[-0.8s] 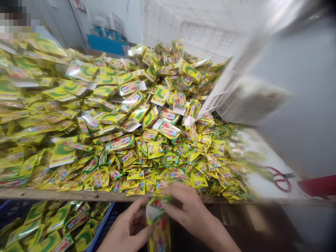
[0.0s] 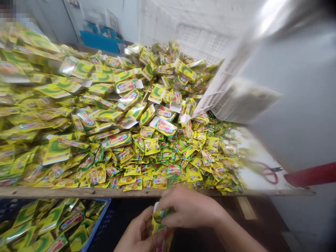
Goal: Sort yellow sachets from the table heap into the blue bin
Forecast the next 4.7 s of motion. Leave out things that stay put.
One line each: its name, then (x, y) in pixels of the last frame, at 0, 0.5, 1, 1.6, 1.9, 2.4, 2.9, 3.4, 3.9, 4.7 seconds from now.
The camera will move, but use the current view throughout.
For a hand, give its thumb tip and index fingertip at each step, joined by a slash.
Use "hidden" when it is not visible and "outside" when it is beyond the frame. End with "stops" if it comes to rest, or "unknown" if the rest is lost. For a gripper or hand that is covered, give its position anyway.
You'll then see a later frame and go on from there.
yellow and green carton: (162, 230) (158, 227) (159, 227) (159, 227) (159, 230) (126, 216) hidden hidden hidden hidden
bunch of small green-yellow sachets: (163, 214) (156, 222) hidden hidden hidden hidden hidden hidden hidden hidden
bunch of small green-yellow sachets: hidden hidden hidden hidden hidden (174, 179) (162, 181) (161, 178) (168, 179) (175, 175)
left hand: (166, 232)/(169, 208) (164, 227)/(165, 204) (165, 228)/(167, 204) (156, 208)/(158, 202) (157, 214)/(160, 207) (133, 217)/(133, 203) unknown
right hand: (166, 221)/(162, 222) (160, 224)/(160, 224) (155, 225)/(152, 225) (163, 204)/(159, 204) (163, 208)/(162, 209) (176, 179)/(177, 176) (166, 174)/(167, 172) (161, 181)/(161, 176) (167, 174)/(167, 172) (173, 177)/(174, 170)

